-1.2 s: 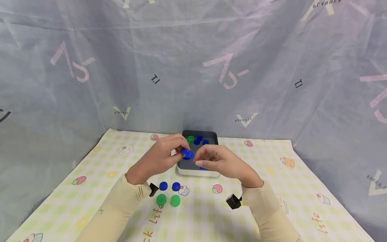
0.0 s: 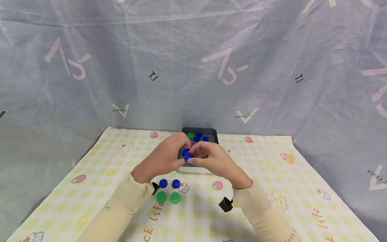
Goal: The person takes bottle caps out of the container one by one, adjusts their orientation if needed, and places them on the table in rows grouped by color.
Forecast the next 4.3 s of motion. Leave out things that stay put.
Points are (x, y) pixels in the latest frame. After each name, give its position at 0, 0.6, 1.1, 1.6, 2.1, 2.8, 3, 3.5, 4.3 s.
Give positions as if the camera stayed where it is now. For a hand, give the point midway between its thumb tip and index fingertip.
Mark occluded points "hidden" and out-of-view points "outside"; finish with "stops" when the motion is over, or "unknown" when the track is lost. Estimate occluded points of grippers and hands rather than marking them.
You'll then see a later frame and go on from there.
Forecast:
blue bottle cap: (188, 157) (189, 180) (187, 183) (188, 183) (189, 187) stops
green bottle cap: (187, 139) (187, 139) (187, 139) (187, 139) (187, 139) (188, 138) (189, 138) (190, 137) (173, 140)
left hand: (187, 154) (184, 156) (185, 156) (185, 151) (191, 130) (186, 148) (186, 148) (189, 138) (170, 144)
right hand: (189, 159) (187, 182) (186, 186) (184, 185) (186, 179) (187, 178) (187, 179) (187, 177) (189, 165)

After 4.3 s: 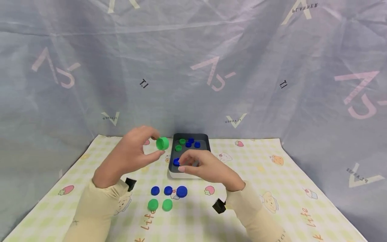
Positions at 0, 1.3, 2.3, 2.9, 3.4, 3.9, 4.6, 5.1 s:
green bottle cap: (163, 143) (178, 154) (184, 173) (179, 197) (178, 201) (179, 201) stops
left hand: (160, 148) (184, 158) (178, 160) (178, 164) (178, 164) (177, 163) (170, 147) (180, 154)
right hand: (180, 168) (181, 153) (180, 177) (180, 203) (179, 208) (179, 207) (182, 197) (182, 198)

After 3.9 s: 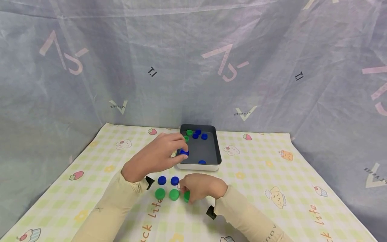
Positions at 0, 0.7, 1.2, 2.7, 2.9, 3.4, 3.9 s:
blue bottle cap: (184, 153) (184, 153) (184, 153) (187, 133) (184, 135) (186, 137) (194, 138)
left hand: (186, 157) (179, 141) (188, 147) (191, 135) (188, 138) (190, 140) (196, 142)
right hand: (187, 200) (190, 191) (190, 192) (191, 168) (195, 160) (197, 144) (199, 137)

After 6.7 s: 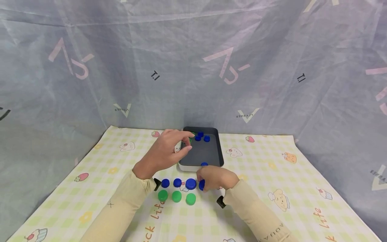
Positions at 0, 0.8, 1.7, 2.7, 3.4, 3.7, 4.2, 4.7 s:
green bottle cap: (190, 141) (190, 141) hidden hidden (191, 121) (182, 129) (183, 133) (182, 139)
left hand: (193, 144) (189, 141) (195, 134) (192, 146) (196, 122) (188, 129) (186, 142) (185, 145)
right hand: (202, 189) (199, 187) (198, 182) (200, 182) (200, 180) (197, 179) (194, 176) (193, 162)

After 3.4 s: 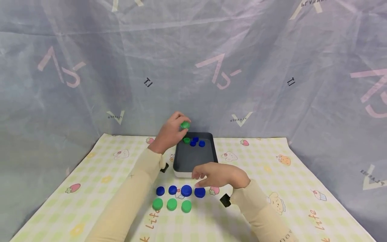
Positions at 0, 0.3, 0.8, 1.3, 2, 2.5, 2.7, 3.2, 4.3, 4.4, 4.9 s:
green bottle cap: (185, 126) (175, 133) (176, 137) (175, 143) (189, 147) (191, 147) (188, 150) (196, 190) (202, 208) stops
left hand: (190, 127) (181, 133) (179, 146) (178, 149) (191, 151) (194, 148) (193, 151) (190, 152) (187, 154) (188, 156) (198, 159)
right hand: (195, 184) (192, 184) (188, 181) (187, 166) (193, 148) (194, 144) (191, 148) (195, 195) (198, 207) (198, 206) (208, 190)

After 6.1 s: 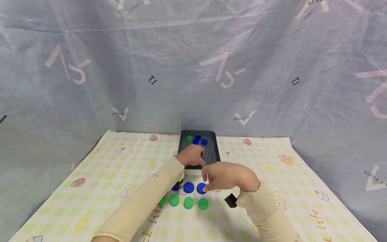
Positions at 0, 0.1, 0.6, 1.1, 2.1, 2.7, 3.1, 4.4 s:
blue bottle cap: (201, 153) (201, 152) (184, 142) (185, 142) (192, 140) (196, 139) (201, 148) (211, 189)
left hand: (203, 162) (203, 155) (192, 142) (193, 149) (196, 146) (198, 152) (196, 154) (195, 156)
right hand: (205, 188) (204, 184) (197, 177) (197, 165) (197, 146) (201, 142) (203, 151) (212, 191)

